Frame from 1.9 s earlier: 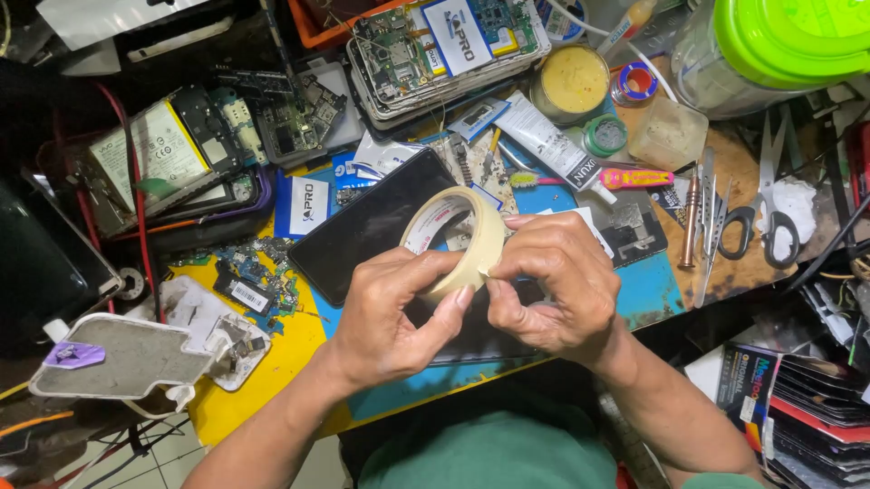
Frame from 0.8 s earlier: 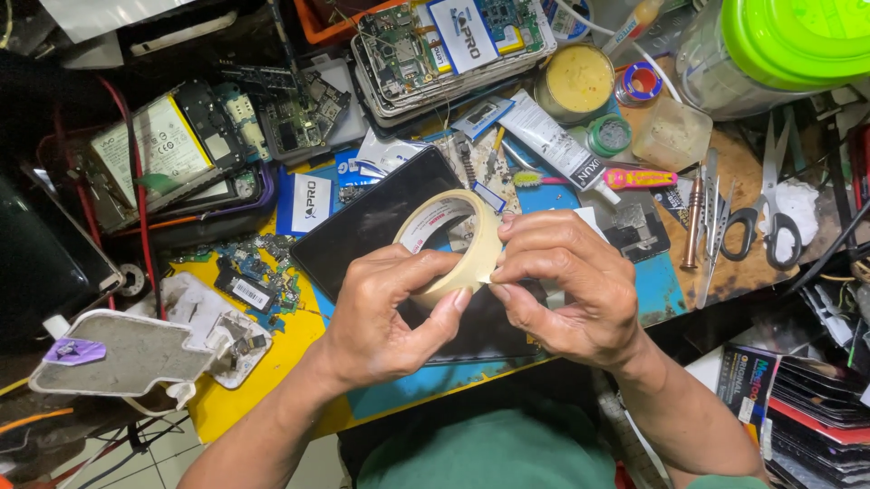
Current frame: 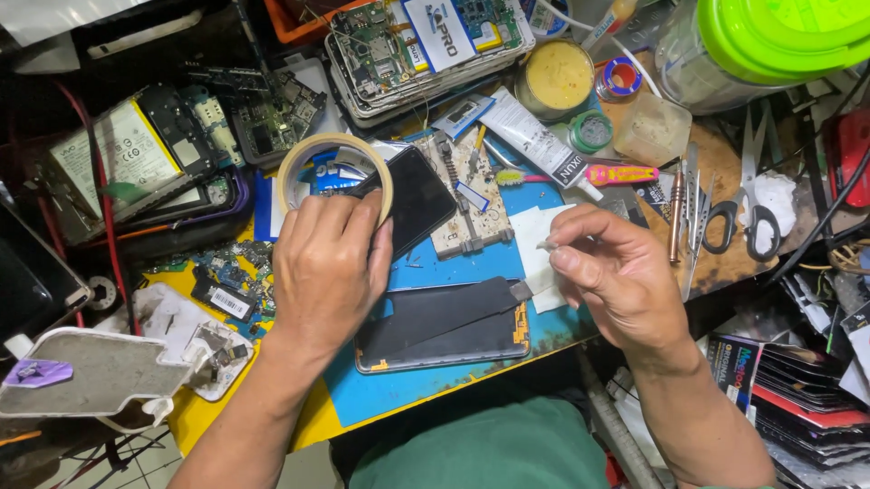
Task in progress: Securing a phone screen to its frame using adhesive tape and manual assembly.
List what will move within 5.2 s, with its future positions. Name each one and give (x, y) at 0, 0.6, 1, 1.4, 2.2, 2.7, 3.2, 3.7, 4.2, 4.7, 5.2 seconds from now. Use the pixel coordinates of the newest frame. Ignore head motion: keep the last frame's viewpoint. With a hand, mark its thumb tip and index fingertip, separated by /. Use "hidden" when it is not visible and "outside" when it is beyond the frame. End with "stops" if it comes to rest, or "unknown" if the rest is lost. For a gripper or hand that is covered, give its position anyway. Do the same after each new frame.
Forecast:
small piece of masking tape: (546, 244) (563, 242) (551, 246) (547, 247) (544, 247) (552, 246) (540, 245) (551, 245) (593, 264) (550, 258) hidden
left hand: (386, 221)/(378, 198) (392, 216)/(370, 170) (395, 218)/(369, 171) (395, 218)/(369, 171) (395, 218)/(370, 172) (395, 220)/(371, 174) (394, 219)/(371, 174) (393, 219)/(372, 175) (408, 227)/(361, 184) (403, 226)/(376, 196) (373, 227)/(359, 207)
right hand: (559, 257)/(556, 245) (565, 247)/(569, 241) (554, 247)/(553, 242) (551, 248)/(548, 245) (548, 246)/(548, 245) (559, 248)/(557, 244) (547, 247)/(546, 246) (556, 247)/(554, 242) (576, 268)/(573, 277) (551, 260)/(563, 256) (464, 228)/(455, 179)

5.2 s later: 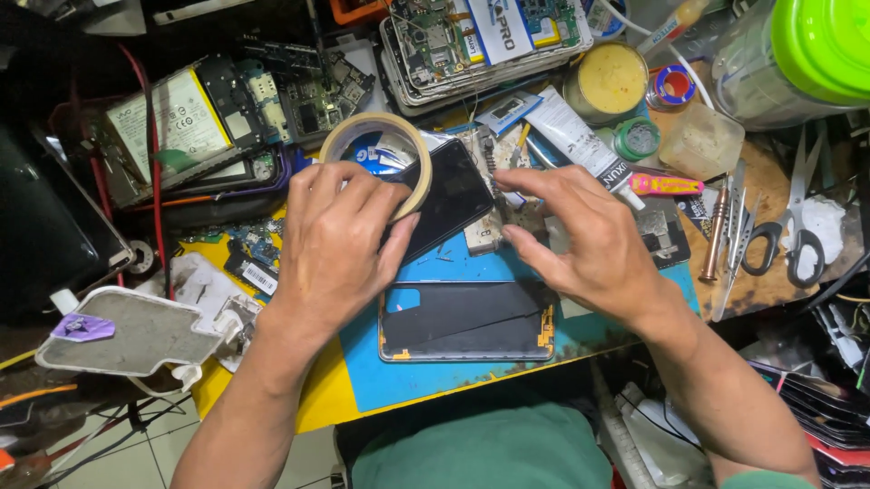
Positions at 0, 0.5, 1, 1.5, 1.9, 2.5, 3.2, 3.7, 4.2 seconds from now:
roll of beige masking tape: (375, 168) (331, 148) (343, 149) (355, 176) (346, 183) stops
black smartphone: (432, 204) (403, 220) (467, 223) (533, 202) (483, 155) (438, 186) (442, 153) (491, 203) (429, 182)
small piece of masking tape: hidden hidden hidden hidden hidden hidden (543, 62) (491, 65) (500, 156)
left hand: (413, 217)/(402, 196) (360, 186)/(347, 174) (383, 186)/(370, 166) (385, 186)/(359, 144) (381, 183)/(391, 189) (354, 158)/(365, 105) (332, 149)/(326, 98) (494, 238)/(458, 135) (455, 208)/(403, 122)
right hand: (506, 226)/(504, 175) (454, 240)/(418, 149) (530, 259)/(525, 242) (566, 246)/(669, 269) (520, 204)/(605, 245) (489, 237)/(582, 200) (501, 173)/(563, 61) (483, 210)/(507, 68) (509, 165)/(512, 149)

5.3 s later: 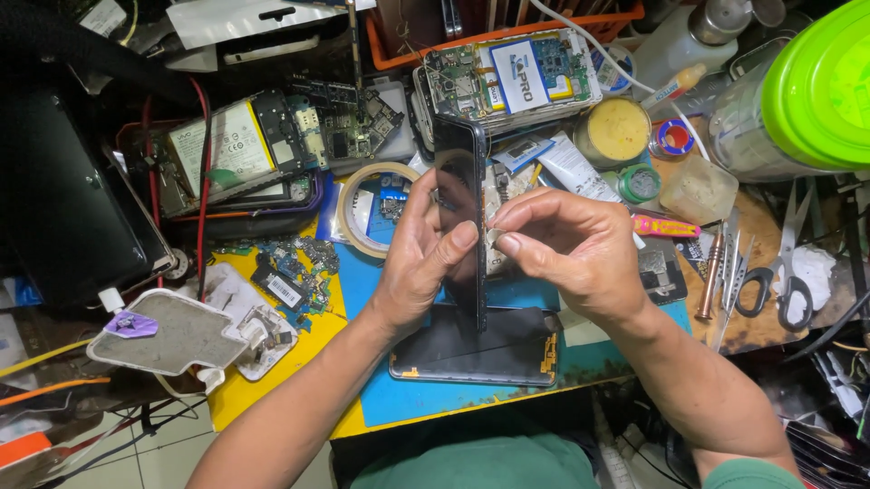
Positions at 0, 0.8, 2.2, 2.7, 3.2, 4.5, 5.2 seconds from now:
left hand: (473, 218)/(462, 165) (472, 224)/(450, 166) (472, 232)/(441, 167) (475, 234)/(430, 167) (476, 236)/(434, 170) (481, 245)/(437, 174) (473, 228)/(422, 170)
right hand: (502, 242)/(506, 228) (497, 245)/(499, 230) (492, 243)/(498, 229) (493, 236)/(498, 216) (501, 239)/(499, 224) (497, 241)/(500, 222) (500, 235)/(538, 216)

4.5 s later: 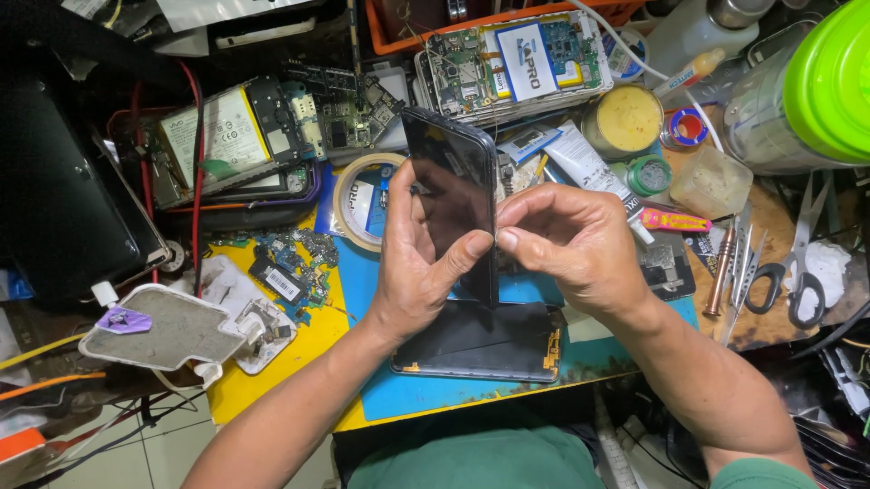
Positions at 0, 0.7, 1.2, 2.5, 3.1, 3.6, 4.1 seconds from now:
small piece of masking tape: (498, 231) (506, 223) (515, 221) (510, 218) stops
left hand: (484, 240)/(438, 166) (475, 222)/(422, 161) stops
right hand: (500, 237)/(503, 216) (503, 230)/(543, 211) (518, 224)/(560, 229) (517, 217)/(562, 213) (523, 215)/(564, 211) (517, 223)/(561, 204) (510, 227)/(559, 204)

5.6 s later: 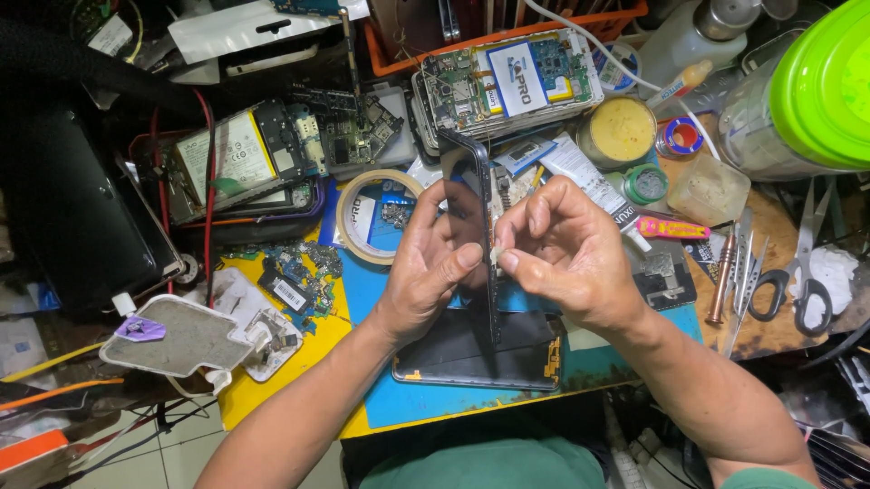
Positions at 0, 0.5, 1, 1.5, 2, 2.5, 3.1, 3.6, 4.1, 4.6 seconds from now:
black smartphone: (472, 234) (467, 233) (467, 231) (469, 231) (467, 228) (464, 227) (460, 223) stops
left hand: (478, 249)/(467, 186) (473, 243)/(466, 185) (477, 245)/(469, 185) (475, 248)/(467, 186) (475, 247)/(456, 180) (475, 250)/(452, 181) (474, 249)/(445, 178) (473, 251)/(442, 179) stops

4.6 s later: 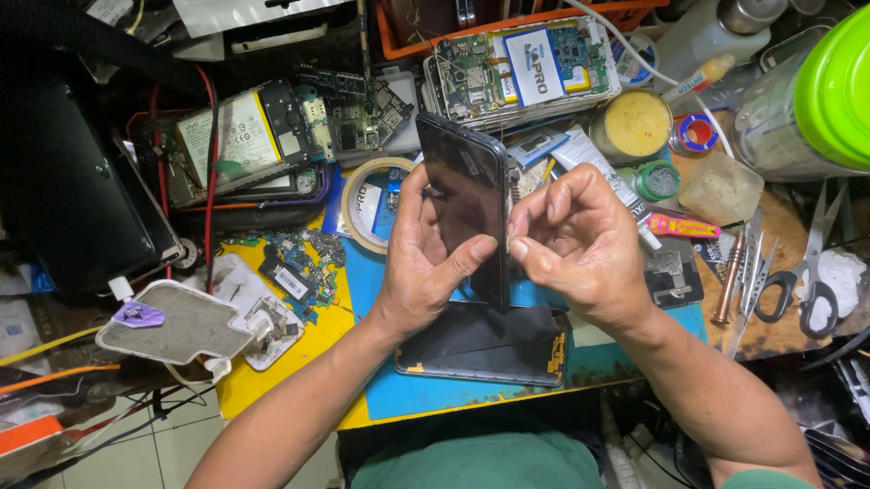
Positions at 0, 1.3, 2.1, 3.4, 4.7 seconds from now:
left hand: (486, 243)/(450, 169) (490, 241)/(454, 165) (487, 241)/(452, 163) (486, 242)/(456, 167) (489, 245)/(467, 174)

